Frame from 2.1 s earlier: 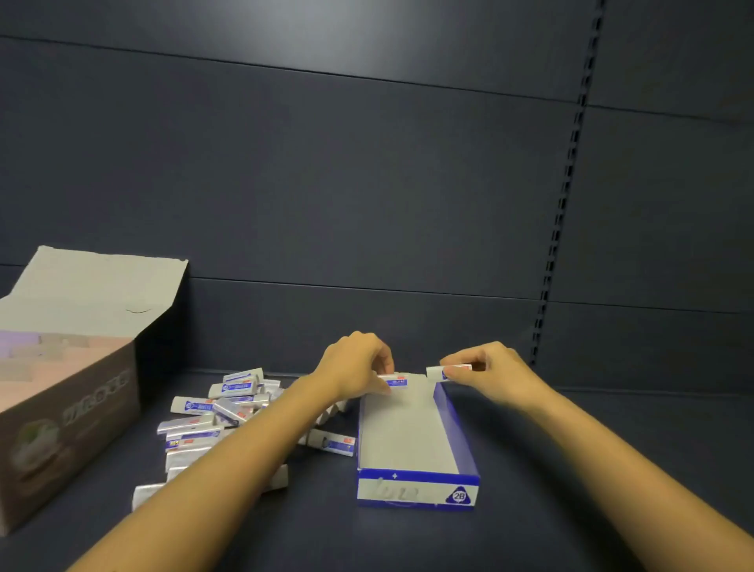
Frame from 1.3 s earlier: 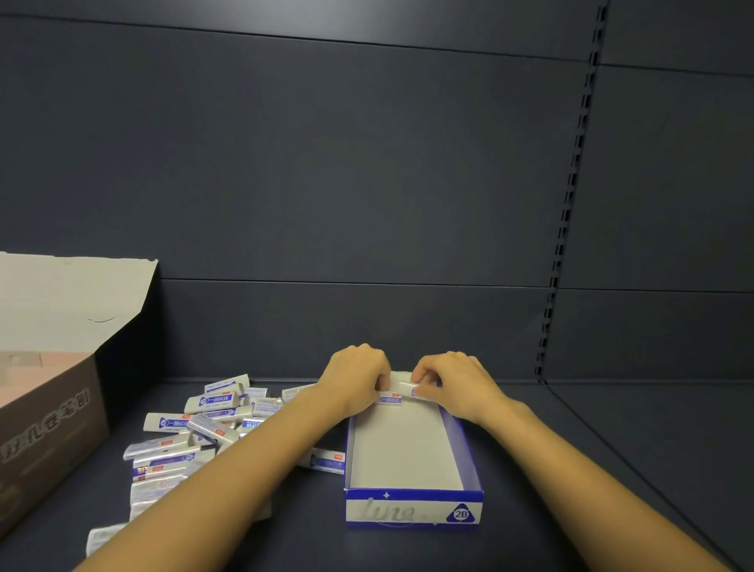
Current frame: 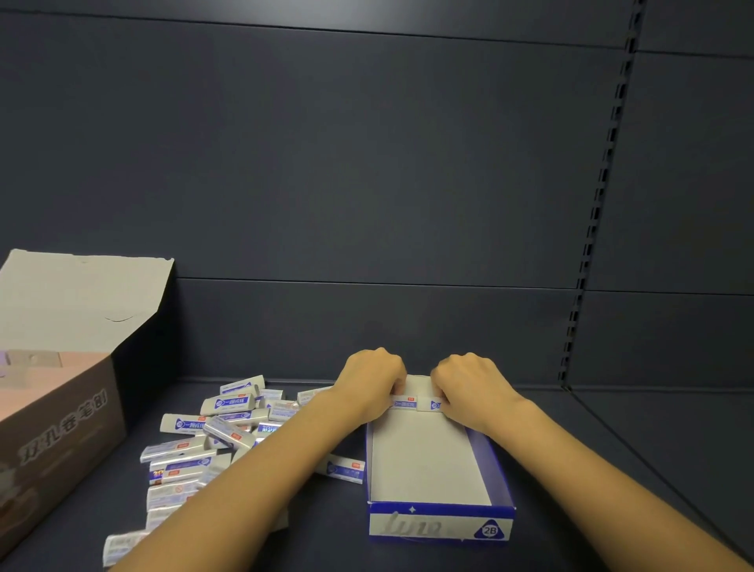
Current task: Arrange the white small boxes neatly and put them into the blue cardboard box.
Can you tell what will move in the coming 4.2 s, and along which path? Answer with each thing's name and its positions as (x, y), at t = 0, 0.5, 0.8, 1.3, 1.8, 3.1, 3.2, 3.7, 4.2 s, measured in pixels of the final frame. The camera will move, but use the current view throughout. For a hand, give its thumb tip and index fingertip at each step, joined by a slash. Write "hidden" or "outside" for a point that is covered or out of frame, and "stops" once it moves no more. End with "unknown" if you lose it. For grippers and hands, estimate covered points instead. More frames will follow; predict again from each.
small white box with blue label: hidden hidden hidden hidden (237, 403) (405, 399) (407, 402) (402, 410) (403, 412)
small white box with blue label: hidden hidden hidden hidden (316, 393) (470, 399) (476, 403) (444, 395) (438, 409)
left hand: (394, 382)/(400, 383) (396, 380)/(405, 377) (283, 353)/(295, 352) (209, 395)/(220, 385) (225, 404)/(238, 393) (400, 402)/(401, 388) (402, 403)/(402, 389) (402, 399)/(402, 389) (399, 397)/(396, 391)
right hand: (448, 383)/(445, 387) (452, 388)/(441, 382) (375, 363)/(360, 364) (295, 421)/(291, 399) (307, 398)/(293, 376) (464, 406)/(454, 394) (465, 407)/(463, 401) (438, 396)/(432, 378) (432, 404)/(426, 392)

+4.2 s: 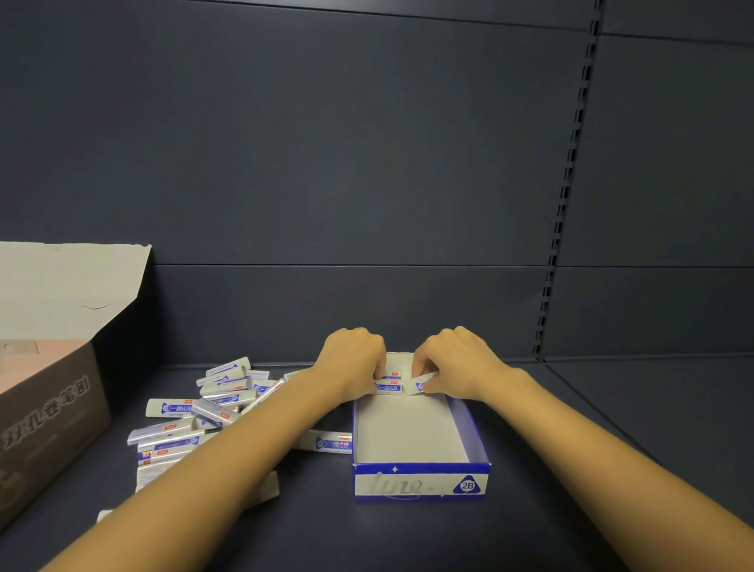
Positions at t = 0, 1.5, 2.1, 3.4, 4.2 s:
small white box with blue label: hidden hidden (237, 414) (382, 361) (390, 395)
small white box with blue label: hidden (263, 399) (279, 375) (446, 368) (434, 373)
left hand: (384, 373)/(380, 368) (214, 360)/(225, 359) (226, 407)/(246, 395) (389, 372)/(384, 358) (392, 385)/(388, 380)
right hand: (415, 377)/(409, 367) (290, 375)/(271, 378) (284, 375)/(285, 362) (440, 381)/(447, 364) (431, 380)/(427, 361)

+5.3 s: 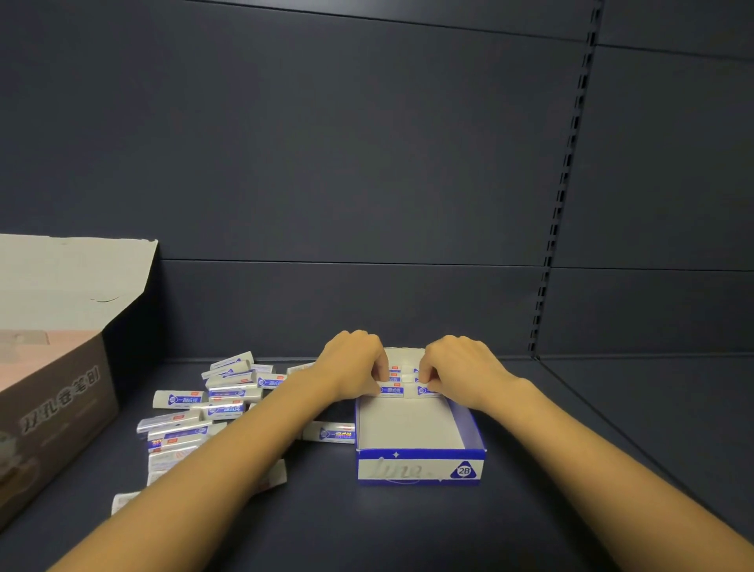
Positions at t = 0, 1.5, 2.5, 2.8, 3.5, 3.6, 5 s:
small white box with blue label: hidden (283, 360) (393, 398) stops
small white box with blue label: hidden (359, 361) (432, 373) (423, 395) stops
left hand: (387, 377)/(389, 367) (287, 384)/(281, 367) (395, 386)/(389, 379) (391, 386)/(389, 376) (389, 383)/(391, 373) (374, 369)/(378, 359) (207, 368)/(216, 355)
right hand: (422, 375)/(418, 371) (359, 361)/(367, 350) (423, 376)/(425, 360) (416, 392)/(416, 376) (412, 389)/(413, 376) (409, 374)/(406, 366) (286, 409)/(288, 393)

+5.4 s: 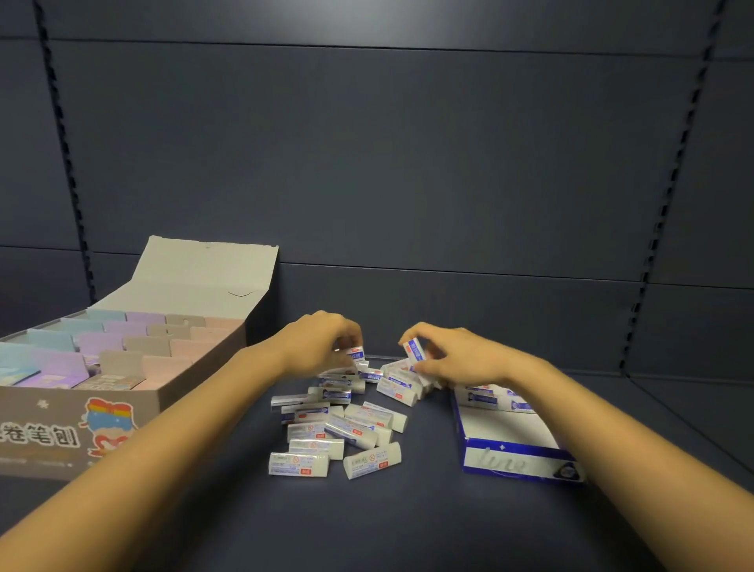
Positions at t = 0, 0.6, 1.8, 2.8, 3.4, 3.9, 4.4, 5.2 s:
small white box with blue label: (352, 355) (480, 385) (483, 409) hidden hidden (483, 408) stops
small white box with blue label: (416, 353) (538, 374) (522, 413) hidden (530, 413) stops
small white box with blue label: hidden hidden hidden hidden (338, 356) (364, 348) (471, 373) (488, 419)
small white box with blue label: hidden hidden hidden hidden (376, 408) (422, 357) (524, 369) (535, 404)
left hand: (358, 356)/(362, 346) (493, 387)/(494, 372) (487, 399)/(488, 390) (336, 390)/(338, 380) (338, 361)/(337, 349) (364, 353)/(363, 344) (470, 381)/(469, 371) (487, 413)/(485, 400)
right hand: (413, 365)/(399, 347) (526, 368)/(518, 364) (514, 403)/(512, 392) (389, 374)/(377, 380) (388, 410)/(382, 402) (408, 378)/(410, 361) (513, 373)/(498, 360) (523, 407)/(510, 396)

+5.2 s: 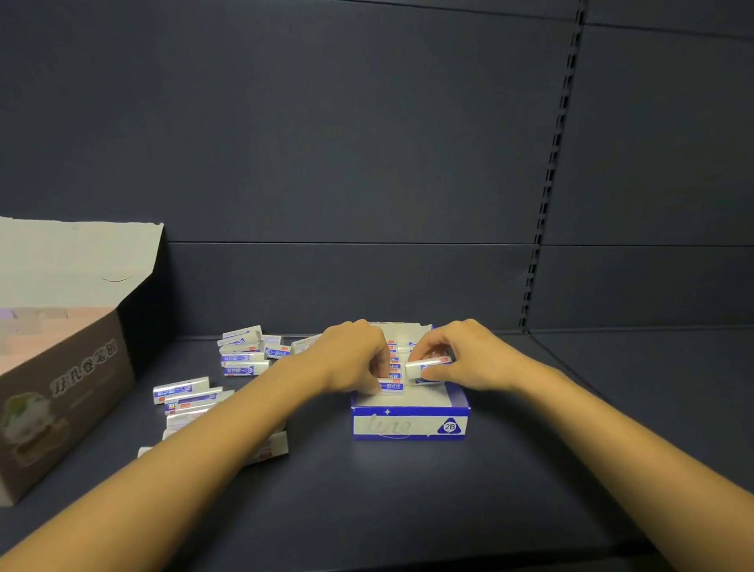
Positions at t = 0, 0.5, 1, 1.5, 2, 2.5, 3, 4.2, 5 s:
small white box with blue label: (428, 367) (421, 386) hidden hidden hidden (431, 386) stops
small white box with blue label: (180, 389) (180, 389) (180, 389) (196, 382) (203, 343) (320, 344) (388, 392) (394, 396) (394, 396)
small white box with blue label: hidden hidden hidden hidden (261, 385) (375, 334) (427, 356) (432, 399) (432, 399)
small white box with blue label: hidden hidden hidden hidden hidden hidden hidden (196, 398) (199, 377)
left hand: (385, 380)/(386, 368) (384, 366)/(389, 355) (201, 358)/(212, 357) (186, 380)/(195, 379) (204, 345)/(188, 343) (326, 351)/(318, 343) (392, 392)/(386, 380) (248, 343)/(255, 342) (203, 383)/(206, 368)
right hand: (416, 371)/(407, 361) (418, 375)/(406, 368) (295, 359)/(284, 364) (264, 379)/(261, 385) (255, 387)/(265, 372) (366, 341)/(372, 328) (420, 361)/(422, 346) (338, 353)/(330, 357) (235, 369)/(232, 373)

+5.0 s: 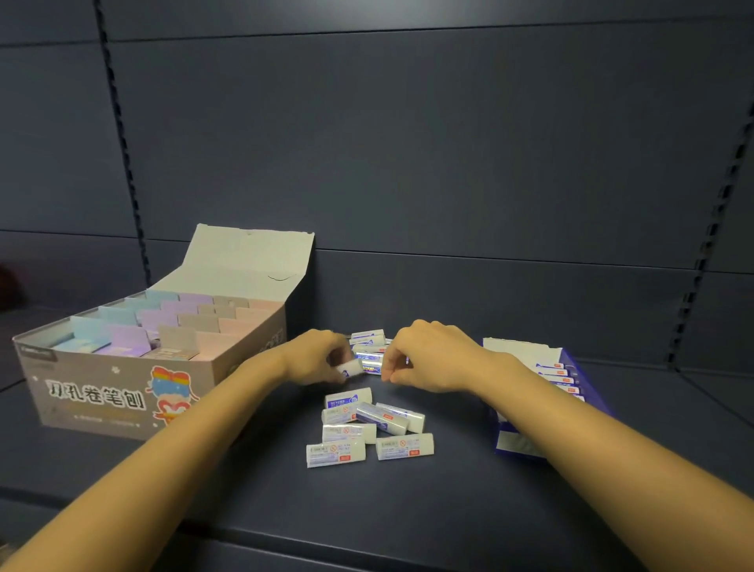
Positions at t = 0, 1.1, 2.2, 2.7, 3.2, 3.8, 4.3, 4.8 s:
small white box with blue label: (348, 369) (387, 342) (533, 406) (532, 425) (530, 424) (529, 418) (525, 417) hidden
small white box with blue label: hidden (425, 361) (590, 371) (587, 397) (568, 428) (564, 427) (580, 424) hidden
left hand: (347, 375)/(347, 362) (386, 345)/(378, 334) (534, 404)/(523, 397) (528, 421)/(524, 414) (522, 420)/(522, 414) (525, 414)/(524, 406) (376, 347)/(382, 347) (357, 358)/(363, 354)
right hand: (384, 367)/(378, 370) (422, 360)/(418, 353) (594, 364)/(578, 347) (571, 384)/(551, 362) (567, 424)/(540, 409) (557, 424)/(555, 413) (457, 358)/(449, 362) (420, 381)/(423, 369)

